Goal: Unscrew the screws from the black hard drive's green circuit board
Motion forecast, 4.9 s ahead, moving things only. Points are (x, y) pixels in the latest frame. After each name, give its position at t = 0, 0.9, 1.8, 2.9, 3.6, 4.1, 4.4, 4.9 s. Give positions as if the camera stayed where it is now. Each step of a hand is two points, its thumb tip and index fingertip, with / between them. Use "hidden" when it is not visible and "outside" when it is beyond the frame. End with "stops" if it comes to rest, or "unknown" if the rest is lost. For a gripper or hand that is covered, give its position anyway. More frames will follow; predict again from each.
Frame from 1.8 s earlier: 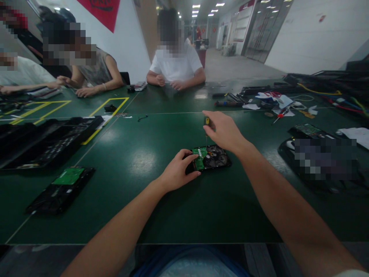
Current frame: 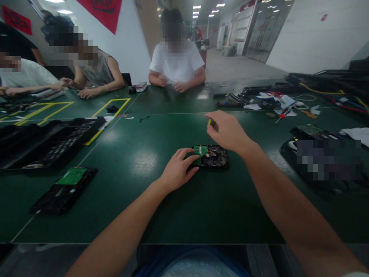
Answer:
right hand: (209, 125)/(204, 116) (206, 125)/(209, 127) (209, 128)/(208, 126) (205, 127)/(204, 128) (207, 127)/(207, 120) (207, 129)/(206, 121) (207, 131)/(203, 122) (206, 128)/(204, 120)

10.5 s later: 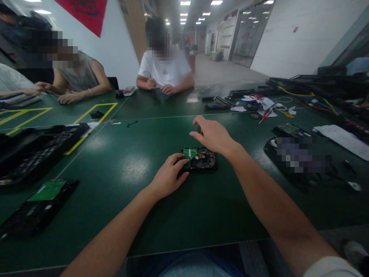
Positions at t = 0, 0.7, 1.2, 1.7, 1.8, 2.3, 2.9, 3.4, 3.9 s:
right hand: (194, 133)/(194, 124) (197, 132)/(193, 125) (197, 132)/(193, 125) (195, 131)/(193, 123) (197, 131)/(193, 123) (192, 132)/(195, 124) (192, 132)/(193, 125) (191, 130)/(192, 124) (195, 125)/(190, 119)

